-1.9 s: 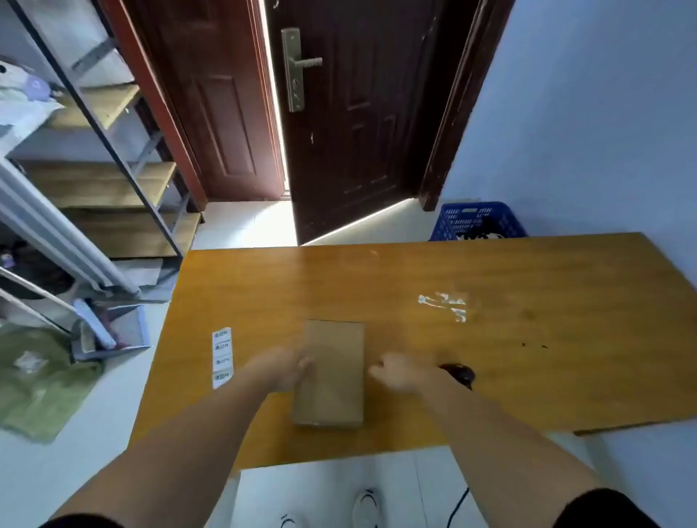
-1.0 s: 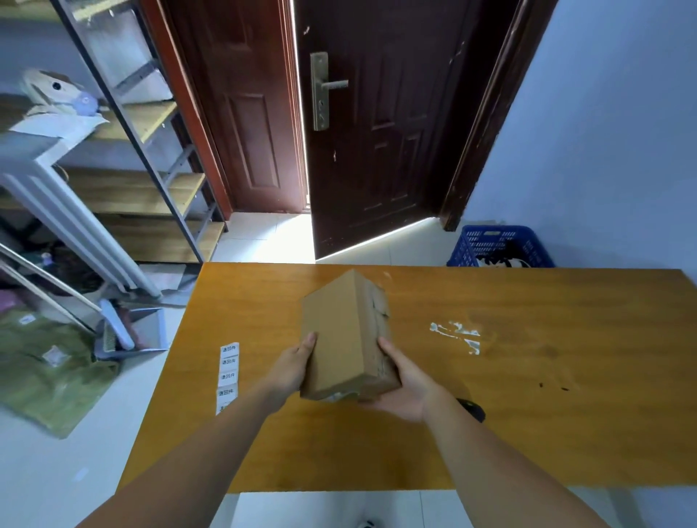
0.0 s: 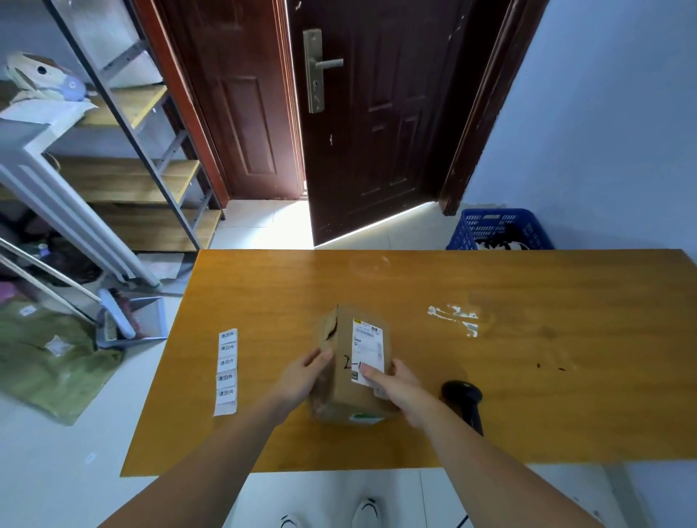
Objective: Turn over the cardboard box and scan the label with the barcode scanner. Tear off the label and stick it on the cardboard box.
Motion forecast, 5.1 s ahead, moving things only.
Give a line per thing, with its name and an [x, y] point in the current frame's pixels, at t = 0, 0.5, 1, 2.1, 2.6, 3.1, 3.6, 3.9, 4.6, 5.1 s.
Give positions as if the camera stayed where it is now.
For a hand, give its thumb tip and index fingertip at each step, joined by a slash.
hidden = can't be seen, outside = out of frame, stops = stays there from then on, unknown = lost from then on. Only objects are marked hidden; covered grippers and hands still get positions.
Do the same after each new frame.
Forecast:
brown cardboard box: [353, 365] [347, 380] stops
black barcode scanner: [466, 404] [466, 404] [468, 411] [389, 375] [464, 408] [462, 409] [466, 399] stops
left hand: [333, 348]/[322, 345] [342, 388]/[334, 374] [341, 387]/[328, 375] [342, 387]/[330, 375] [341, 387]/[327, 374] [341, 389]/[328, 379] [316, 388]/[288, 374] [227, 398]/[216, 364] [211, 404]/[212, 377] [221, 406]/[219, 372]
right hand: [356, 366]/[372, 363] [359, 391]/[380, 363] [455, 415]/[472, 417] [377, 384]/[385, 403] [452, 410]/[458, 420] [446, 405]/[460, 423] [368, 351]/[377, 317] [251, 387]/[261, 350] [215, 401]/[228, 385] [221, 399]/[228, 389]

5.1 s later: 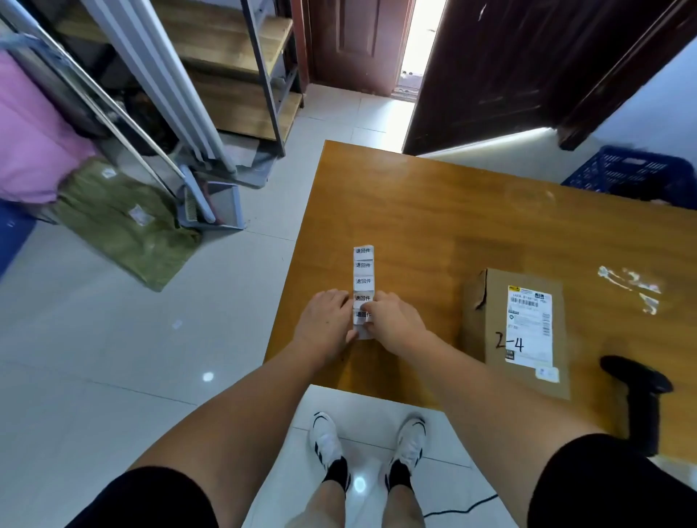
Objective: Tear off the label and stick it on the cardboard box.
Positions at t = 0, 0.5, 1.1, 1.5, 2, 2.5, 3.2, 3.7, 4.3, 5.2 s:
brown cardboard box: [521, 332] [521, 332] [521, 332] [521, 332] [521, 332] [521, 332] [521, 332] [521, 332] [513, 340] [522, 346]
small white sticker label: [363, 316] [368, 313] [468, 286] [551, 288] [541, 289] [546, 285] [547, 287] [546, 287] [549, 294] [548, 297]
left hand: [362, 328]/[359, 291] [358, 325]/[354, 298] [470, 283]/[456, 287] [547, 282]/[525, 294] [537, 278]/[514, 282] [539, 276]/[516, 274] [542, 276]/[524, 263] [535, 272]/[523, 270] [542, 287]/[522, 271] [514, 317]/[455, 319]
right hand: [365, 322]/[367, 312] [372, 314]/[369, 312] [477, 286]/[478, 286] [563, 291]/[569, 295] [553, 287]/[558, 287] [560, 287]/[561, 280] [556, 286]/[558, 276] [552, 279]/[555, 279] [547, 291]/[552, 288] [563, 328]/[560, 326]

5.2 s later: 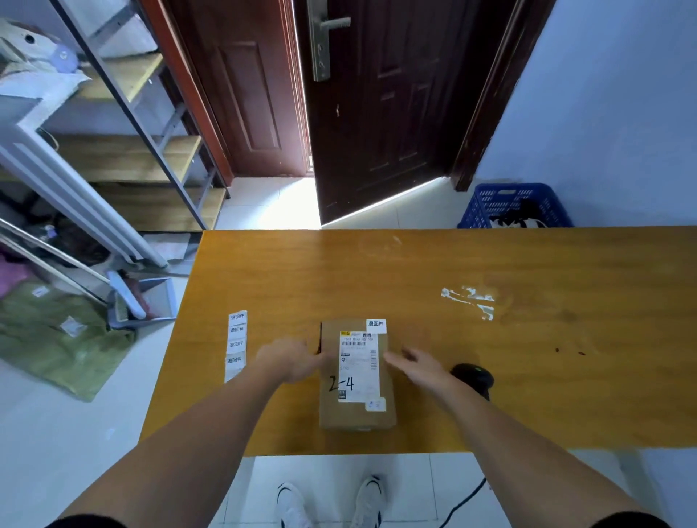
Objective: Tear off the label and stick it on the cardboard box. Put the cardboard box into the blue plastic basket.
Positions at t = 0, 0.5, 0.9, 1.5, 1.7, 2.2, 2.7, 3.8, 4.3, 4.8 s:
brown cardboard box: [356, 373] [358, 345] [243, 215] outside hidden hidden hidden hidden outside outside
small white sticker label: [376, 326] [373, 289] [256, 114] hidden hidden hidden hidden hidden hidden outside
left hand: [336, 350]/[302, 362] [355, 352]/[343, 366] [186, 188]/[218, 222] unknown
right hand: [380, 350]/[401, 348] [371, 339]/[385, 349] [249, 186]/[258, 212] unknown

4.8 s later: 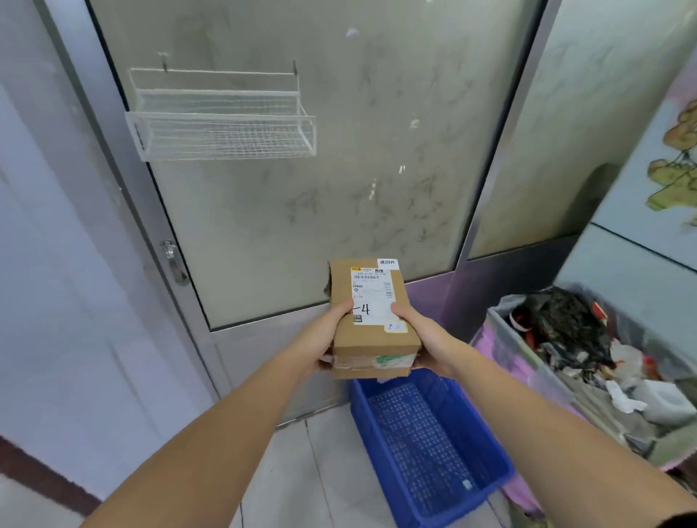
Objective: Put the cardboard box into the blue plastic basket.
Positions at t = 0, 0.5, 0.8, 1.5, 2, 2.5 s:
brown cardboard box: [372, 317] [408, 287] [434, 282] [424, 369] [410, 398] [414, 376]
small white sticker label: [388, 263] [431, 254] [458, 258] [445, 365] [427, 397] [426, 377]
left hand: [355, 299]/[361, 318] [398, 264]/[396, 281] [428, 261]/[427, 268] [418, 357]/[420, 363] [405, 389]/[406, 388] [419, 383]/[416, 378]
right hand: [388, 305]/[379, 321] [420, 280]/[414, 295] [445, 279]/[445, 293] [425, 375]/[424, 379] [407, 402]/[406, 407] [423, 386]/[439, 391]

